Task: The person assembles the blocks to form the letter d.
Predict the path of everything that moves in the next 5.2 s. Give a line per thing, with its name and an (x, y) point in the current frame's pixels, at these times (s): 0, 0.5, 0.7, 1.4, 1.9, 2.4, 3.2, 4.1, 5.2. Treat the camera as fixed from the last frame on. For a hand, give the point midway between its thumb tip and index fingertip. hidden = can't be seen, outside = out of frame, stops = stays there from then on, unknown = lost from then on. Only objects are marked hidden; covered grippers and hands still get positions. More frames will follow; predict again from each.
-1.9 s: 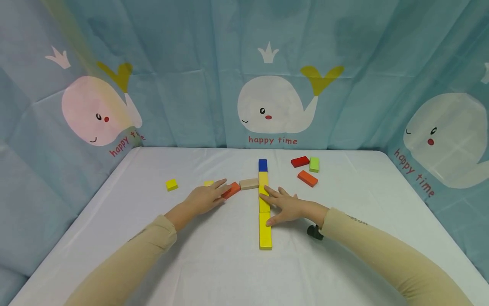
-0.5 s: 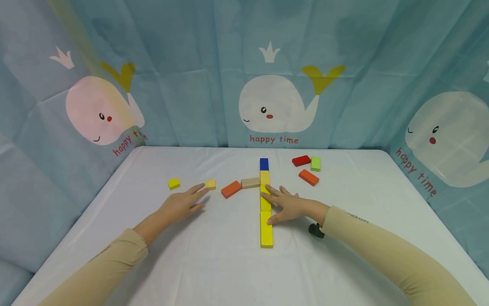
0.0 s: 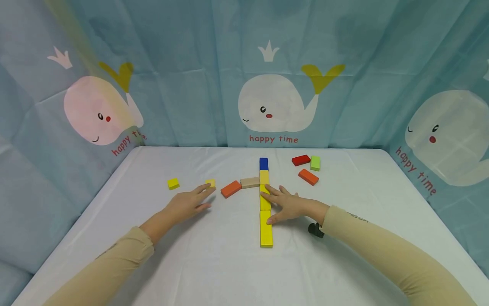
orange rectangular block: (309, 176) (309, 176) (309, 176) (309, 176) (309, 176) (309, 176) (305, 177) (278, 168) (208, 201)
left hand: (206, 199) (210, 197) (213, 194) (255, 178) (278, 176) (292, 181) (298, 182) (272, 175) (200, 211)

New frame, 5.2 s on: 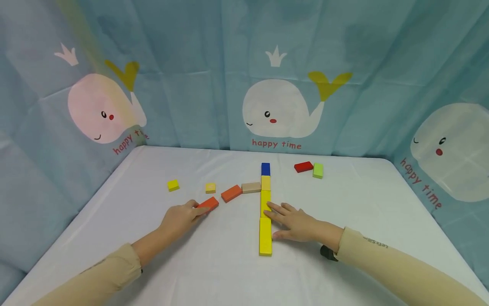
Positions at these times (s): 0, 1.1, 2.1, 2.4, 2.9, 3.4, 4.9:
orange rectangular block: (209, 205) (218, 204) (219, 205) (219, 204) (214, 208) stops
red rectangular block: (303, 167) (303, 167) (303, 167) (303, 167) (303, 167) (303, 167) (297, 178)
left hand: (200, 215) (210, 217) (210, 217) (211, 209) (236, 183) (285, 178) (291, 183)

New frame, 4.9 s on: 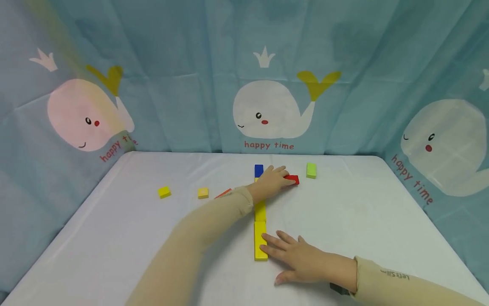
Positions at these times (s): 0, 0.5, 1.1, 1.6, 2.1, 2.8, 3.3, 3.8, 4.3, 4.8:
red rectangular block: (291, 179) (278, 173) (245, 182) (214, 201) (203, 228) (204, 245) (203, 242) (205, 239) stops
left hand: (285, 185) (271, 180) (240, 191) (207, 211) (194, 240) (196, 253) (196, 251) (197, 250) (197, 250) (199, 229)

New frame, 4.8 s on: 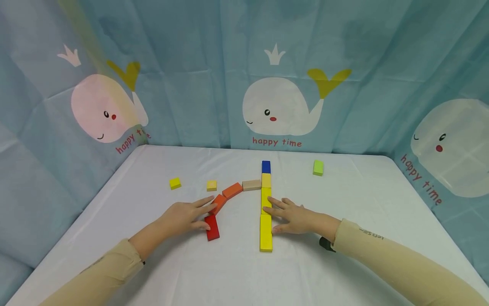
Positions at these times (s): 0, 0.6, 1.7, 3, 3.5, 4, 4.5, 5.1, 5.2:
light green rectangular block: (318, 167) (318, 167) (316, 172) (304, 190) (295, 194) (273, 211) (244, 237) (238, 242) (235, 243)
right hand: (263, 222) (295, 178) (311, 173) (296, 194) (288, 195) (268, 209) (239, 237) (233, 253) (231, 259)

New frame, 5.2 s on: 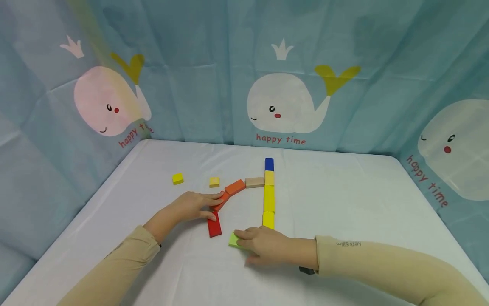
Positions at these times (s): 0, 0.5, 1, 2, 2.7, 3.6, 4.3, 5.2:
left hand: (214, 211) (214, 212) (213, 213) (210, 227) (222, 244) (209, 231) (209, 217) (208, 213)
right hand: (234, 256) (225, 261) (241, 223) (263, 214) (263, 214) unknown

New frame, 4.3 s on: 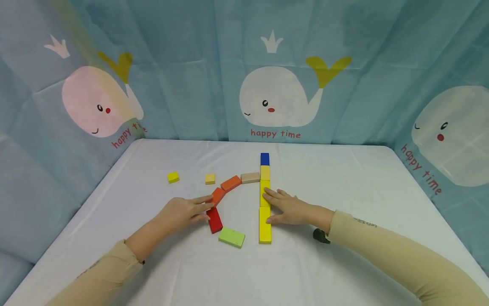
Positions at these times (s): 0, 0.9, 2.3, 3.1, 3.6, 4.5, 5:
left hand: (205, 215) (203, 211) (214, 231) (220, 241) (220, 241) (200, 188) (205, 185)

